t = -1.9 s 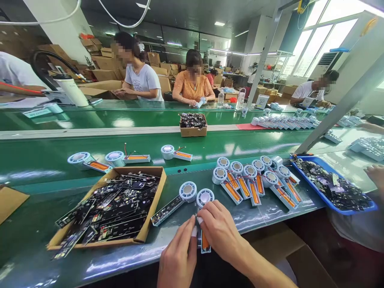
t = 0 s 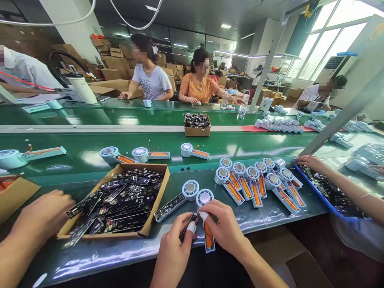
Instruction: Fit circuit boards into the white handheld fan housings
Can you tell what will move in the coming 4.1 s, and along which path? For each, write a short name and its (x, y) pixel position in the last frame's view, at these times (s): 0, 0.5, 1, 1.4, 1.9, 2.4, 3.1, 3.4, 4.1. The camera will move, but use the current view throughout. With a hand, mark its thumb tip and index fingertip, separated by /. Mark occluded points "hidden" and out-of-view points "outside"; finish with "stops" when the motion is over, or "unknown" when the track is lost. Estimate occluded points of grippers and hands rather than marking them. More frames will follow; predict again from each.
white fan housing with orange battery: (206, 214) (205, 210) (206, 216) (207, 216) (207, 216) (205, 217) (200, 218) (201, 212) (196, 220)
narrow black circuit board: (189, 224) (196, 219) (192, 223) (198, 229) (207, 236) (216, 244) (221, 238) (222, 227) (208, 239)
left hand: (191, 225)/(195, 217) (194, 231)/(199, 218) (191, 225)/(201, 219) (190, 228)/(204, 221) (188, 232)/(204, 220) (187, 225)/(196, 215) (200, 218)/(200, 208) (204, 223)/(199, 209) (197, 217)/(198, 213)
right hand: (205, 214)/(195, 215) (203, 218)/(201, 229) (202, 217)/(194, 219) (203, 217)/(196, 221) (201, 219)/(199, 224) (200, 219)/(200, 221) (211, 218)/(210, 218) (218, 231)/(208, 222) (198, 249)/(209, 261)

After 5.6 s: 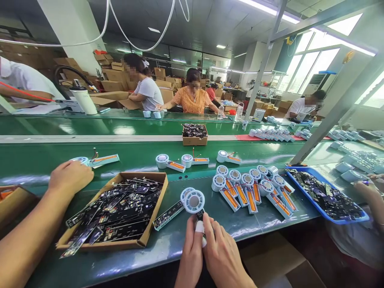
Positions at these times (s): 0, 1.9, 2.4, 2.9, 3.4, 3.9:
white fan housing with orange battery: (196, 213) (251, 147) stops
white fan housing with orange battery: (168, 163) (168, 163) (168, 163) (168, 181) (168, 213) (184, 208)
white fan housing with orange battery: (193, 160) (193, 160) (193, 160) (194, 178) (194, 196) (199, 197)
white fan housing with orange battery: (227, 158) (237, 158) (204, 153) (206, 166) (210, 190) (212, 193)
right hand: (210, 236)/(203, 213) (235, 161)/(235, 159) (200, 160)/(201, 158) unknown

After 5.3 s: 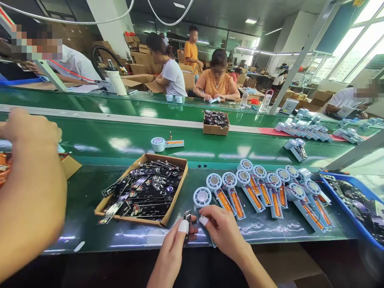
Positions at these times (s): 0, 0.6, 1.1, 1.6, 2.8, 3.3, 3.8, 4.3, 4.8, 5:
white fan housing with orange battery: (205, 208) (205, 210) (209, 214) (209, 213) (205, 216) (202, 215) (197, 223) stops
narrow black circuit board: hidden (188, 226) (189, 223) hidden (195, 224) (190, 223) (189, 225) (188, 229) (187, 234) (187, 233)
right hand: (206, 218)/(199, 219) (210, 217)/(201, 217) (206, 221)/(198, 222) (205, 217)/(201, 222) (206, 217)/(198, 218) (220, 228)/(204, 226) (201, 220)/(197, 218) (201, 226)/(192, 225) (203, 218)/(195, 220) (203, 220)/(198, 227)

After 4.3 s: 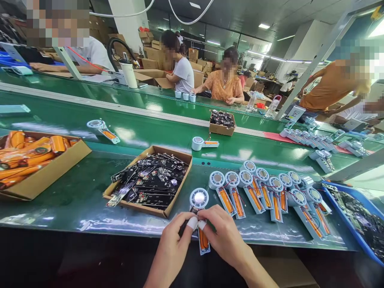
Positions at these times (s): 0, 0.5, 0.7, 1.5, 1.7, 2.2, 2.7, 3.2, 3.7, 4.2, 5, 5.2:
narrow black circuit board: (189, 223) (188, 227) (187, 226) (186, 223) (184, 225) (184, 226) (183, 230) (193, 235) (204, 239) (218, 245) (207, 244) (208, 244)
left hand: (196, 219)/(199, 222) (189, 226)/(193, 214) (191, 229)/(199, 216) (188, 223)/(192, 209) (187, 226)/(191, 210) (182, 232)/(198, 219) (186, 227)/(190, 219) (188, 231)/(197, 220) (189, 230)/(198, 219) (207, 225)/(204, 217) (196, 215)/(194, 204) (191, 221)/(195, 207)
right hand: (202, 221)/(194, 219) (204, 213)/(197, 215) (205, 215)/(199, 221) (208, 212)/(199, 209) (210, 224)/(200, 229) (202, 214)/(197, 215) (202, 217)/(195, 219) (202, 215)/(195, 218) (200, 219)/(195, 216) (202, 230)/(204, 225) (200, 253)/(203, 253) (194, 235)/(203, 254)

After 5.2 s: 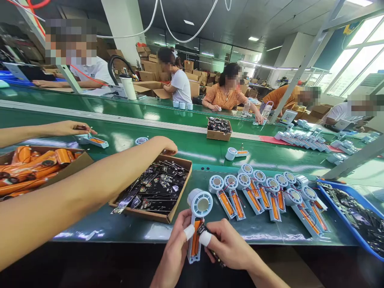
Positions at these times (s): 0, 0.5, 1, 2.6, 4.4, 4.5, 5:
white fan housing with orange battery: (197, 218) (199, 220) (202, 211) (194, 199) stops
white fan housing with orange battery: (220, 192) (220, 192) (220, 192) (219, 192) (216, 215) stops
narrow black circuit board: (210, 244) (209, 233) (205, 222) hidden (182, 212) stops
narrow black circuit board: hidden hidden hidden (203, 213) (199, 228) stops
left hand: (193, 223)/(196, 211) (200, 220)/(199, 215) (197, 217)/(195, 206) (202, 201)/(199, 196) (203, 228)/(206, 239) (201, 228)/(206, 235) (194, 231)/(205, 232)
right hand: (196, 236)/(206, 254) (207, 233)/(209, 239) (210, 234)/(209, 210) (222, 200)/(216, 201) (212, 221)/(206, 226) stops

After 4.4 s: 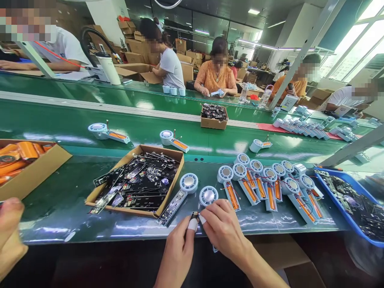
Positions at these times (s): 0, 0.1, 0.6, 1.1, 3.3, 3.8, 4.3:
narrow black circuit board: (192, 222) (192, 222) (192, 220) (191, 217) hidden (188, 227) (187, 228)
left hand: (195, 222)/(199, 233) (194, 222)/(200, 228) (187, 226)/(198, 225) (189, 220)/(198, 217) unknown
right hand: (205, 214)/(199, 220) (205, 214)/(200, 221) (205, 213)/(201, 218) (213, 210)/(209, 197) (197, 223)/(197, 220) (206, 215)/(199, 219) (206, 212)/(199, 215)

